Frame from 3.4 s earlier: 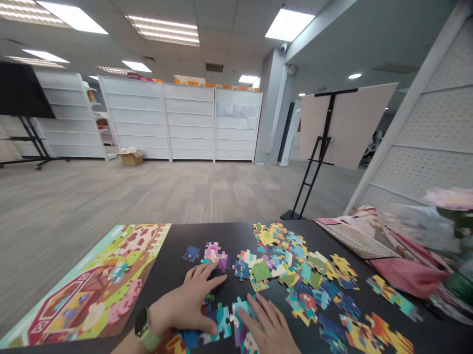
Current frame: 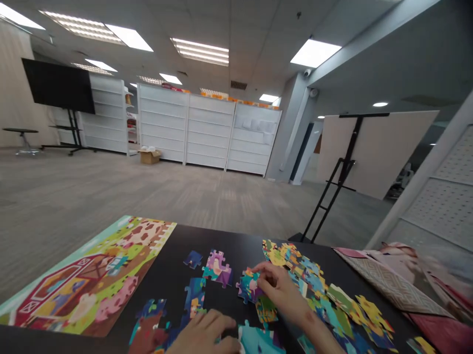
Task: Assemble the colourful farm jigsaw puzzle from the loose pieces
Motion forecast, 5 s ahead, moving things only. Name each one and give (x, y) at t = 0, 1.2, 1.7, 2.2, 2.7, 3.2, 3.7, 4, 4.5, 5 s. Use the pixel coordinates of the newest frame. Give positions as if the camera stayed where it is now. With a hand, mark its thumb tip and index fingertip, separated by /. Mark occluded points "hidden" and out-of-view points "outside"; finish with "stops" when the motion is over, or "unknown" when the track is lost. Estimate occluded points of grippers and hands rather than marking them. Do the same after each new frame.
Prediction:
teal puzzle section with white rabbit: (260, 344) (260, 344) (260, 344) (260, 344) outside outside outside outside (242, 353) (241, 353)
left hand: outside/(235, 345) outside/(181, 329) outside outside outside outside outside/(180, 326) outside/(184, 320) outside/(179, 331) outside/(200, 353)
right hand: (257, 280)/(252, 278) outside unknown

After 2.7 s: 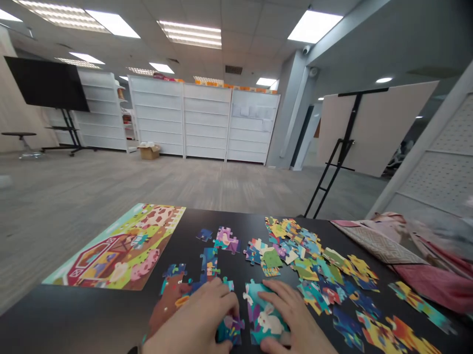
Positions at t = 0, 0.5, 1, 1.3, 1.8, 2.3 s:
teal puzzle section with white rabbit: (265, 313) (263, 316) (257, 311) (256, 308) (252, 303) (251, 304)
purple and teal puzzle piece: (231, 329) (241, 332) (232, 322) (233, 319) (229, 313) (229, 312)
left hand: (221, 349)/(230, 327) (241, 353)/(248, 335) (188, 310)/(199, 284) (189, 312)/(202, 279) (185, 311)/(199, 287) (207, 319)/(218, 300)
right hand: (268, 343)/(257, 296) (270, 349)/(257, 301) (258, 348)/(249, 295) (252, 340)/(249, 294) (250, 331)/(239, 293) (250, 320)/(240, 289)

